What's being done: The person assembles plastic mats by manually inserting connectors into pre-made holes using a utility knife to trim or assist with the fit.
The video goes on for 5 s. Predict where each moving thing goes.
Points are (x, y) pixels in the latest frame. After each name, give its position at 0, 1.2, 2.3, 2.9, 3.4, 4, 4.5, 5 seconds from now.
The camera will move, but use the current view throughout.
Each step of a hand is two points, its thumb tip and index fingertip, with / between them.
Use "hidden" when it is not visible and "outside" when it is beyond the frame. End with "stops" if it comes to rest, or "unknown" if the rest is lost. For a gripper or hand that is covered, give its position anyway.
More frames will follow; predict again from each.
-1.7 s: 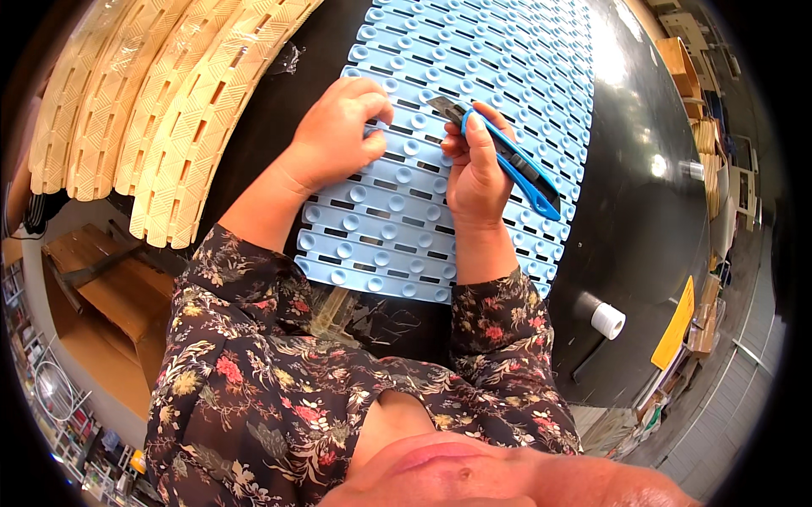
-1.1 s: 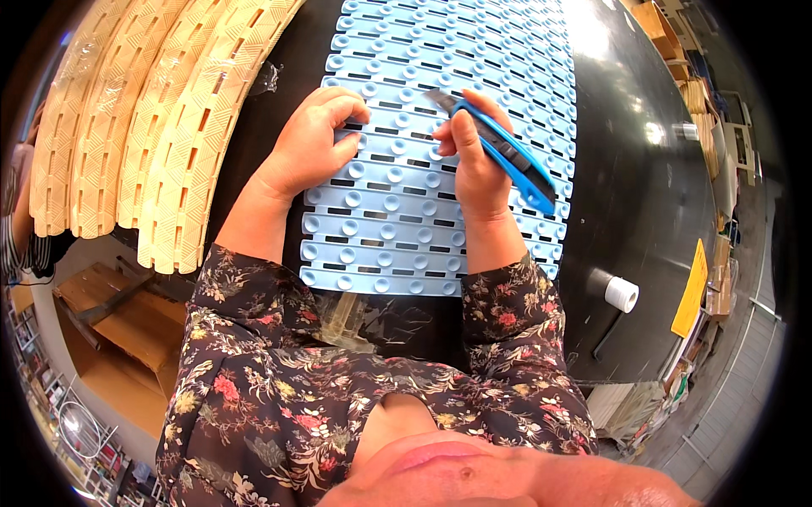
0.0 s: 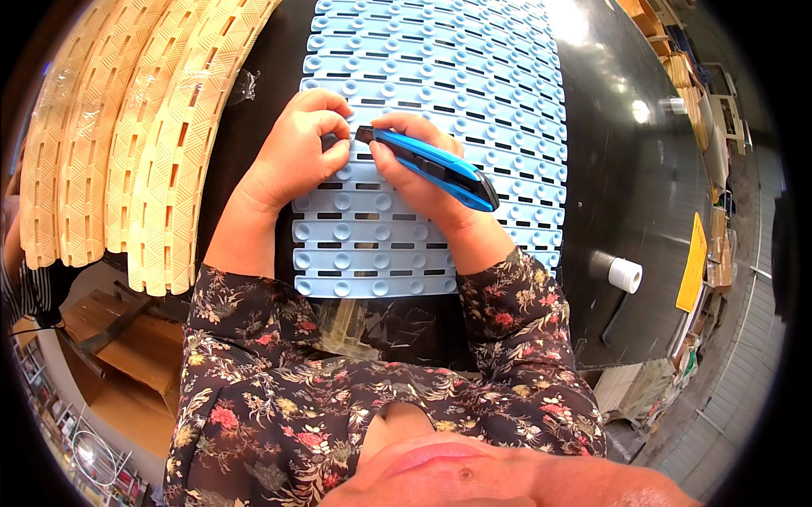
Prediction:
blue and black utility knife: (430, 164) (432, 165) (436, 162) (428, 166) (433, 164) (463, 137) (432, 162) (430, 165)
right hand: (372, 149)/(378, 127) (375, 151)/(378, 129) (375, 150)/(380, 126) (373, 152)/(376, 129) (374, 150)/(378, 128) (399, 122)/(397, 105) (376, 146)/(378, 126) (375, 147)/(377, 127)

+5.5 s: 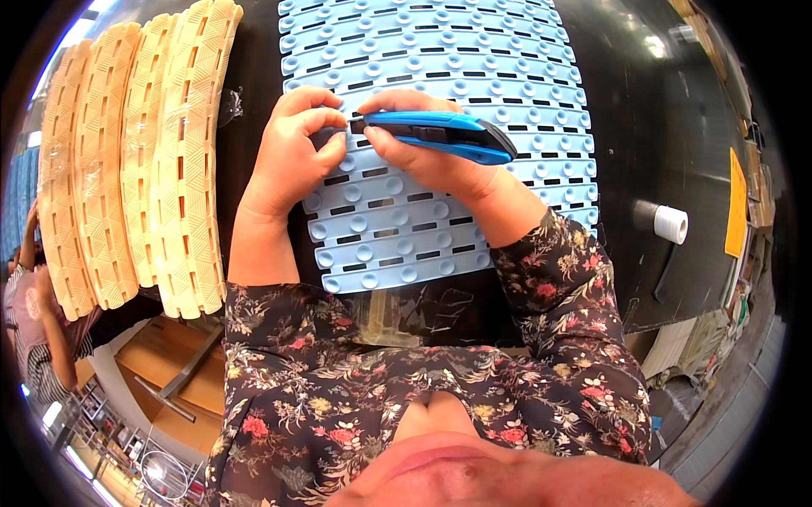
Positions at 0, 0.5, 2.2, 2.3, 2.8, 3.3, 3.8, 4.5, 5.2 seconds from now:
blue and black utility knife: (436, 133) (434, 134) (464, 108) stops
left hand: (338, 138)/(340, 126) (339, 138)/(342, 126) (366, 134)/(366, 128) stops
right hand: (369, 136)/(366, 114) (370, 135)/(366, 112) (407, 111)/(407, 88) (407, 109)/(407, 87) (409, 104)/(407, 83) (410, 102)/(408, 81) (408, 105)/(407, 84) (407, 107)/(409, 85) (404, 107)/(403, 89)

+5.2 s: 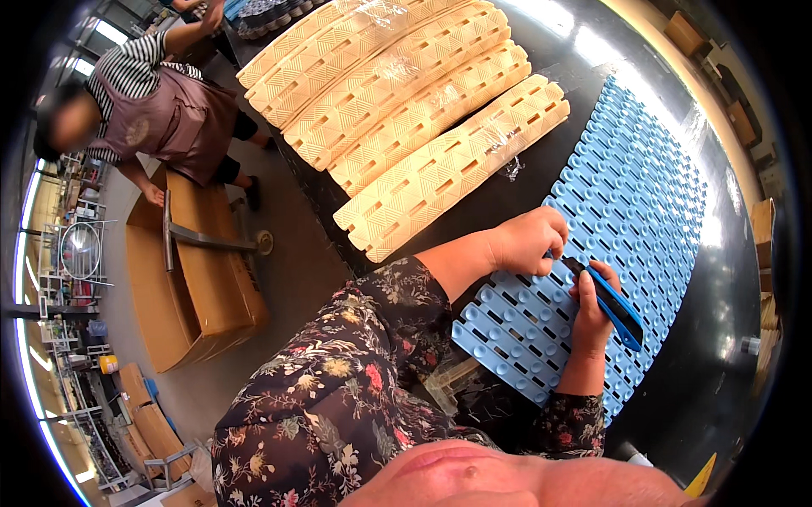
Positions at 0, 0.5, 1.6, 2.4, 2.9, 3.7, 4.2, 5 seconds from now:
blue and black utility knife: (610, 302) (606, 305) (596, 304) stops
right hand: (585, 275)/(591, 263) (578, 274)/(583, 262) (571, 276)/(577, 261) stops

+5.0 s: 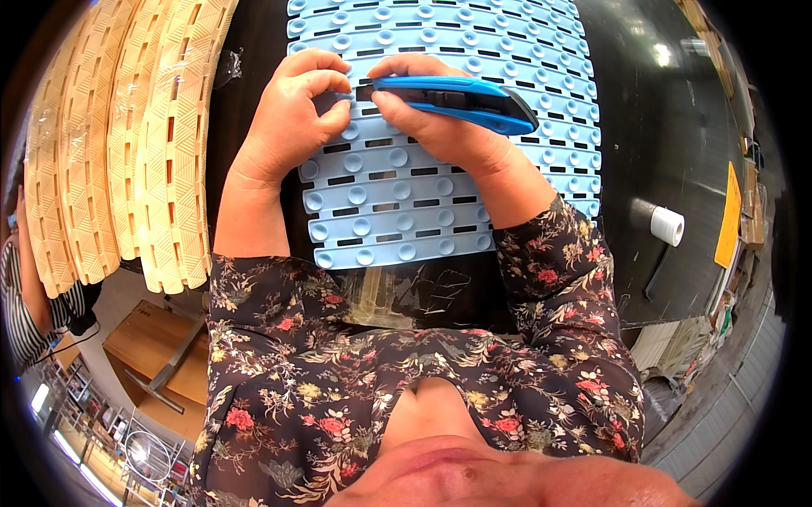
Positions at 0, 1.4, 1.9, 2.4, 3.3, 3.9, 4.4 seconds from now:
blue and black utility knife: (453, 101) (447, 103) (474, 78) (476, 78) (479, 77) (447, 101) (444, 104)
right hand: (377, 102)/(376, 77) (379, 98)/(376, 76) (402, 61)/(400, 42) (406, 56)/(406, 39) (407, 55)/(408, 37) (373, 98)/(376, 75) (372, 102)/(372, 78)

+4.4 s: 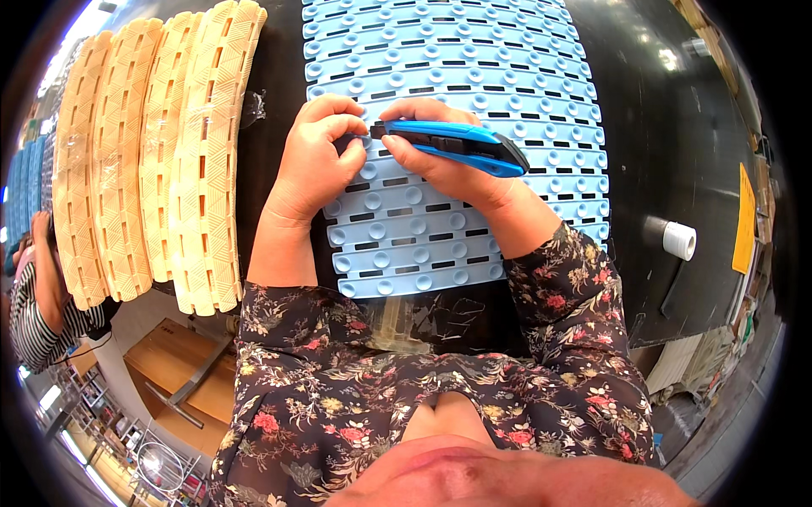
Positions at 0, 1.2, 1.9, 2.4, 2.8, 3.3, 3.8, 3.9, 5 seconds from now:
blue and black utility knife: (454, 143) (453, 143) (455, 137) (455, 139) (455, 137) (454, 136) (456, 135) (458, 134) (461, 127)

